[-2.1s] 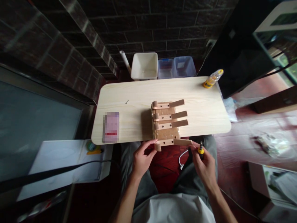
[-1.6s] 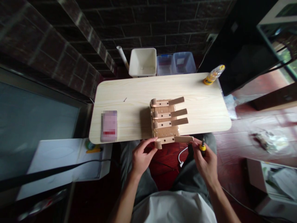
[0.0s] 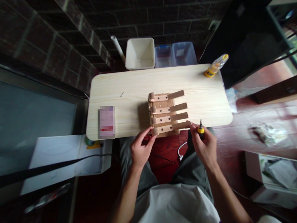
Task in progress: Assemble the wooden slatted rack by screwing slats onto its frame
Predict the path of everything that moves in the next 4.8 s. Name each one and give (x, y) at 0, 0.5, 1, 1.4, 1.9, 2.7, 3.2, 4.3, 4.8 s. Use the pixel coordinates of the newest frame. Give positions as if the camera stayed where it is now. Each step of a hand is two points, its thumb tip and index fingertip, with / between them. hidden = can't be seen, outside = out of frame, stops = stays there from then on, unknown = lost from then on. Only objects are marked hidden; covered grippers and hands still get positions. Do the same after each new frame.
wooden slat with rounded end: (172, 127) (172, 139) (172, 136) (173, 133) (173, 133) (173, 137) (173, 137) (170, 139) (170, 138)
yellow and black screwdriver: (201, 130) (203, 147) (202, 144) (201, 138) (201, 138) (202, 140) (203, 141) (169, 140) (167, 139)
left hand: (154, 138)/(151, 129) (153, 147)/(152, 138) (154, 146)/(153, 137) (155, 141)/(153, 133) (157, 140)/(155, 131) (160, 139)/(160, 133) (161, 140)/(160, 135) (158, 140)/(158, 136) (158, 141)/(158, 138)
right hand: (193, 129)/(190, 125) (193, 145)/(191, 138) (193, 143)/(191, 137) (193, 136)/(191, 133) (193, 137)/(190, 134) (195, 142)/(192, 143) (197, 144)/(193, 145) (166, 143)/(166, 144) (165, 143)/(165, 144)

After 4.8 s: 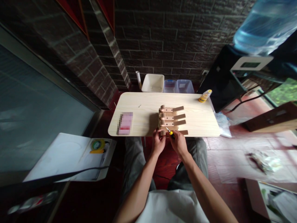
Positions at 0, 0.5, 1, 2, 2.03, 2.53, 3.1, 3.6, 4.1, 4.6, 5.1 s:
yellow and black screwdriver: (171, 133) (171, 133) (170, 132) (171, 131) (171, 131) (172, 131) (190, 132) (191, 130) (180, 131) (182, 131) (176, 132)
left hand: (165, 135)/(165, 133) (163, 141)/(159, 136) (169, 139)/(167, 134) (169, 137)/(167, 136) (169, 137)/(167, 136) (169, 137)/(167, 137) (168, 136)/(168, 134) stops
right hand: (169, 134)/(169, 137) (169, 134)/(169, 136) (168, 133)/(169, 137) (170, 133)/(171, 136) (170, 133)/(171, 136) (169, 133)/(171, 137) (185, 131)/(185, 133) (187, 130)/(187, 132) (179, 134)/(176, 129) (180, 134)/(179, 132) (174, 134)/(173, 134)

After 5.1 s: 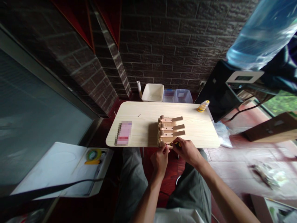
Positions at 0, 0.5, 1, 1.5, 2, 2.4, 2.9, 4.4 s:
yellow and black screwdriver: (175, 144) (169, 145) (170, 147) (170, 144) stops

